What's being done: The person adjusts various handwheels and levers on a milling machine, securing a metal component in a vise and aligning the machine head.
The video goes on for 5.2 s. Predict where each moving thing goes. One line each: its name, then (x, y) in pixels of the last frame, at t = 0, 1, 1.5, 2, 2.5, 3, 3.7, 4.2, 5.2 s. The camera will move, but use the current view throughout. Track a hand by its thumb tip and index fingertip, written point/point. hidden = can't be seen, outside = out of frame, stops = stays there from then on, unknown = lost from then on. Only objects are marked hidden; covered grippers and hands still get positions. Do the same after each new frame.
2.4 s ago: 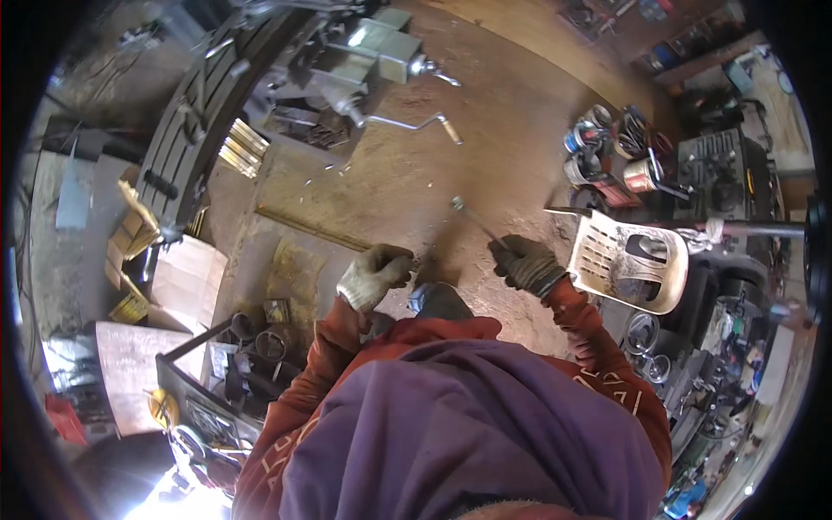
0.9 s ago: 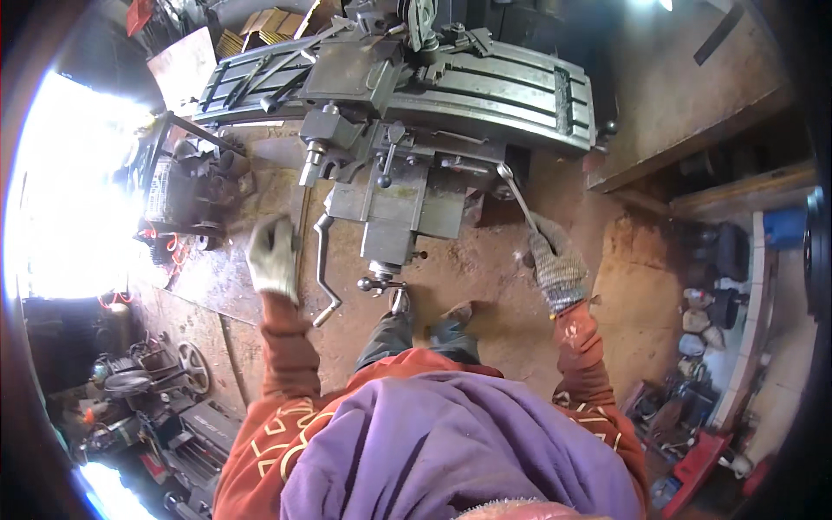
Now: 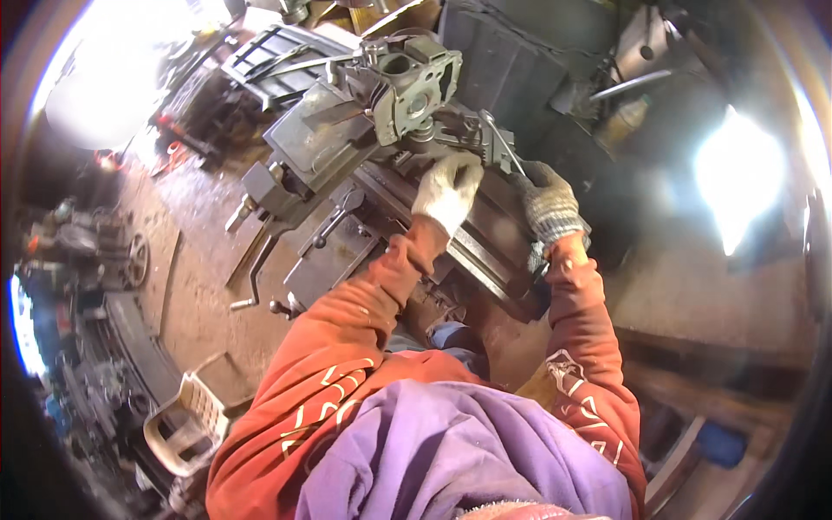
silver combination wrench: (504, 146) (478, 194) hidden hidden hidden hidden hidden hidden hidden
plastic oil bottle with green cap: (627, 120) (627, 120) (627, 120) (627, 120) (627, 120) (627, 120) (627, 120) (627, 120) (648, 119)
short steel cylindrical bushing: (422, 130) (422, 130) (472, 198) (517, 271) (551, 333) (620, 225) (639, 167) (646, 140) (619, 115)
toothed steel step block: hidden hidden hidden hidden (627, 196) (691, 103) (623, 101) stops
left hand: (478, 168)/(477, 161) (445, 181)/(397, 166) (433, 146)/(401, 148) (379, 234)/(382, 244) (517, 321)/(515, 313) (610, 236)/(594, 230) (635, 176)/(618, 170) (627, 157)/(615, 153) (667, 151)/(652, 119)
right hand: (518, 175)/(520, 168) (500, 228)/(502, 211) (438, 204)/(462, 169) (446, 194)/(442, 184) (621, 200)/(616, 192) (673, 136)/(672, 133) (625, 158)/(614, 139) (627, 156)/(620, 137) (630, 124)/(619, 113)

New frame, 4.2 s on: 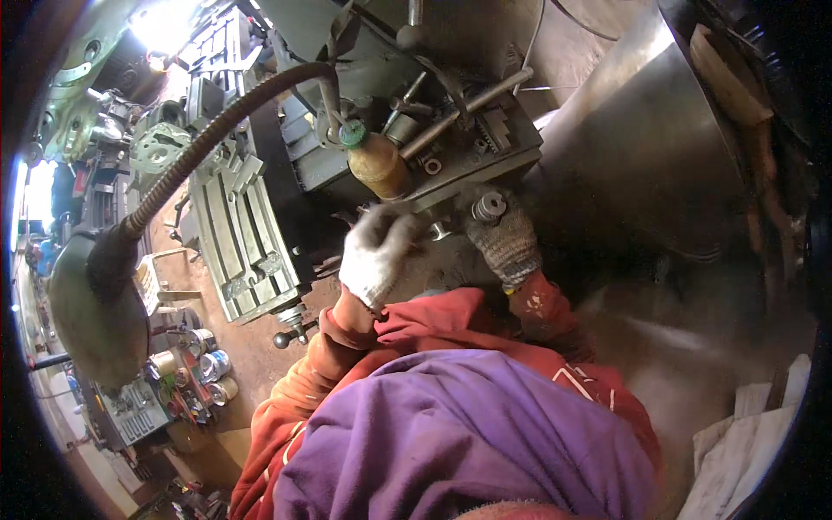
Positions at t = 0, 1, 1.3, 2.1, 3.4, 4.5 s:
silver combination wrench: hidden hidden hidden hidden (247, 229) (245, 198)
plastic oil bottle with green cap: (377, 162) (542, 172) (533, 103) (534, 95) hidden hidden
short steel cylindrical bushing: (489, 205) (441, 152) (441, 152) (441, 152) hidden hidden
steel cylindrical spacer: (400, 129) (400, 129) (400, 129) (375, 148) hidden hidden
left hand: (409, 221)/(409, 209) (514, 238)/(501, 172) (431, 206)/(414, 179) (397, 150)/(380, 145) (241, 345)/(247, 334) (223, 152)/(238, 141)
right hand: (454, 218)/(465, 187) (538, 174)/(538, 153) (505, 123)/(527, 111) (500, 124)/(532, 104) (260, 255)/(272, 232) (256, 232)/(273, 216)

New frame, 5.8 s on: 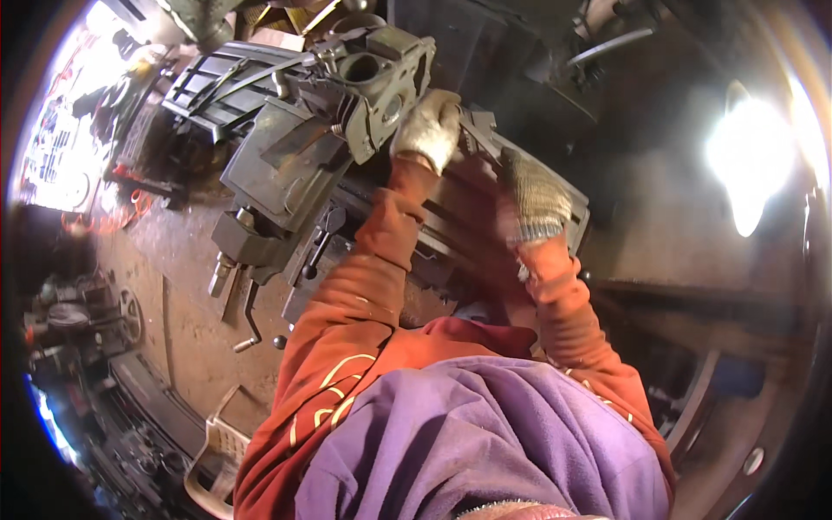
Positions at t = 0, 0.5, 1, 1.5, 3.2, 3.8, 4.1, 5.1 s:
silver combination wrench: (484, 146) (479, 104) (482, 101) (482, 156) (497, 247) stops
steel clamp with bolt and nut: hidden (459, 122) (455, 112) hidden (444, 121) (442, 122) (440, 121) hidden
left hand: (454, 105)/(456, 104) (451, 107)/(451, 104) (448, 116)/(450, 98) (439, 107)/(441, 104) (448, 142)/(429, 113) (431, 161)/(419, 141) (425, 147)/(407, 124) (384, 112)/(363, 96)
right hand: (502, 181)/(511, 166) (504, 71)/(496, 64) (507, 75)/(507, 73) (514, 197)/(510, 162) (408, 93)/(389, 87) (431, 89)/(423, 79) (541, 105)/(534, 95) (564, 256)/(556, 258)

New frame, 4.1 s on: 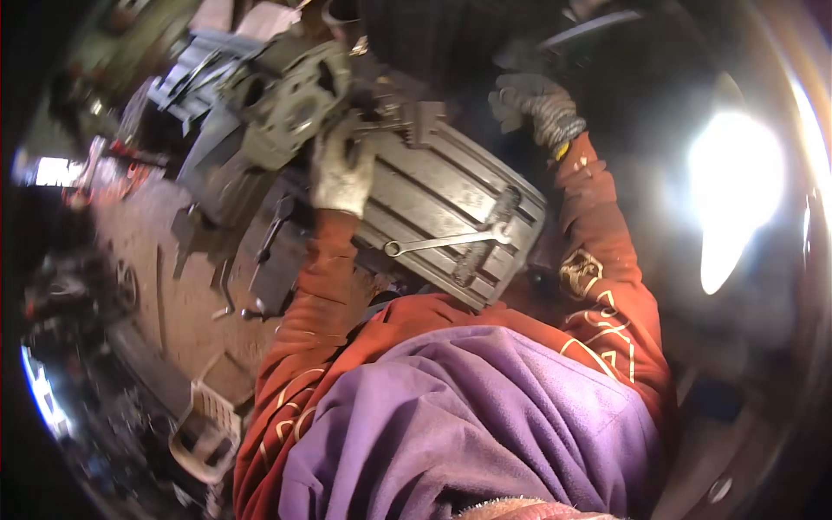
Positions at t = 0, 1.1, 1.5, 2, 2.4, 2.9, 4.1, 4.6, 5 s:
toothed steel step block: (422, 123) (422, 123) (416, 123) (411, 122) (470, 145) (585, 247) hidden hidden hidden
steel clamp with bolt and nut: (385, 110) hidden hidden (383, 106) (392, 97) (390, 101) hidden (476, 180) (534, 168)
left hand: (369, 137)/(351, 115) (339, 100)/(321, 84) (364, 114)/(344, 98) (390, 119)/(381, 77) (414, 114)/(400, 86) (388, 88)/(380, 90) (455, 159)/(452, 170) (450, 165)/(445, 177) (493, 141)/(488, 149)
right hand: (501, 93)/(498, 81) (537, 248)/(529, 250) (530, 144)/(515, 141) (415, 158)/(409, 89) (465, 165)/(472, 122) (578, 235)/(577, 235) (560, 106)/(537, 80) (556, 102)/(543, 82) (586, 168)/(567, 151)

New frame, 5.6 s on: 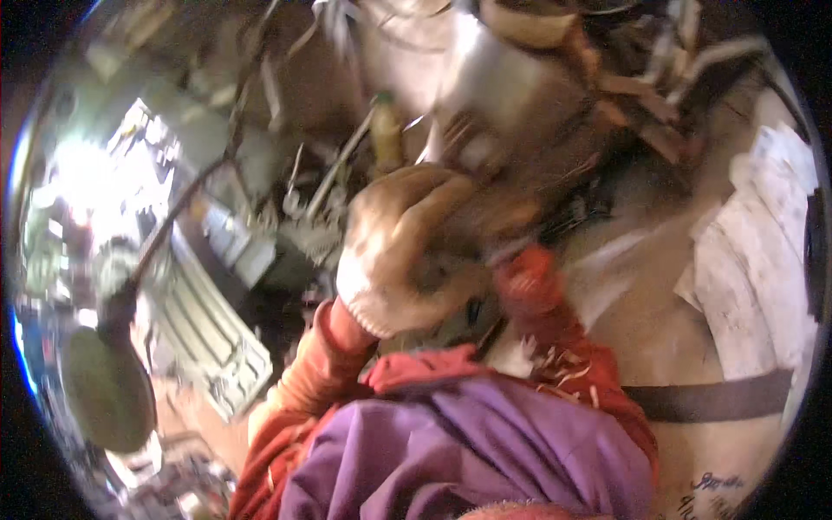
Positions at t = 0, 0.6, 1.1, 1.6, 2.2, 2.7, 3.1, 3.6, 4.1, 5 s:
silver combination wrench: (208, 358) (208, 358) (208, 358) (208, 358) (211, 353) (218, 321) (178, 305) (196, 304) (189, 304) (194, 313)
steel clamp with bolt and nut: (305, 250) (392, 165) hidden hidden hidden hidden hidden hidden hidden (322, 192)
left hand: (482, 256)/(486, 195) (351, 346)/(349, 339) (330, 384)/(325, 377) (269, 440)/(267, 432) (210, 387)/(213, 382) (198, 321)/(199, 327) (203, 321)/(209, 323) (191, 319)/(196, 321) (187, 304)/(189, 311) (198, 373)/(198, 370)
right hand: (454, 248)/(457, 209) (400, 177)/(396, 156) (328, 211)/(316, 172) (271, 308)/(263, 284) (241, 348)/(239, 338) (250, 338)/(253, 320) (202, 326)/(206, 313) (217, 330)/(223, 318) (209, 338)/(214, 310) (322, 233)/(356, 205)

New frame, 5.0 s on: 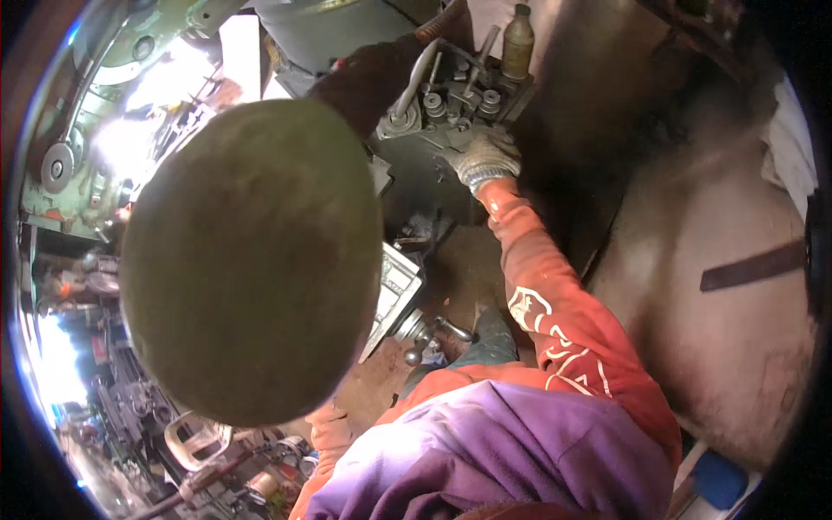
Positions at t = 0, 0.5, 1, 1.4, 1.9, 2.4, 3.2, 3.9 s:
silver combination wrench: (296, 257) (300, 263) (300, 263) (300, 263) (300, 263) (283, 264) (269, 275) (269, 275)
small steel bolt with nut: hidden hidden (436, 155) (411, 173) (407, 234) (358, 280) (358, 292) hidden
left hand: (295, 334)/(293, 331) (458, 141)/(437, 146) (437, 158)/(430, 161) (403, 186)/(402, 188) (363, 261)/(357, 255) (309, 279)/(295, 276) (256, 273)/(239, 269) (176, 243)/(179, 251)
right hand: (442, 151)/(473, 122) (496, 191)/(508, 148) (491, 185)/(496, 143) (445, 164)/(454, 127) (405, 256)/(392, 232) (353, 292)/(350, 271) (360, 301)/(348, 284) (366, 301)/(347, 284)

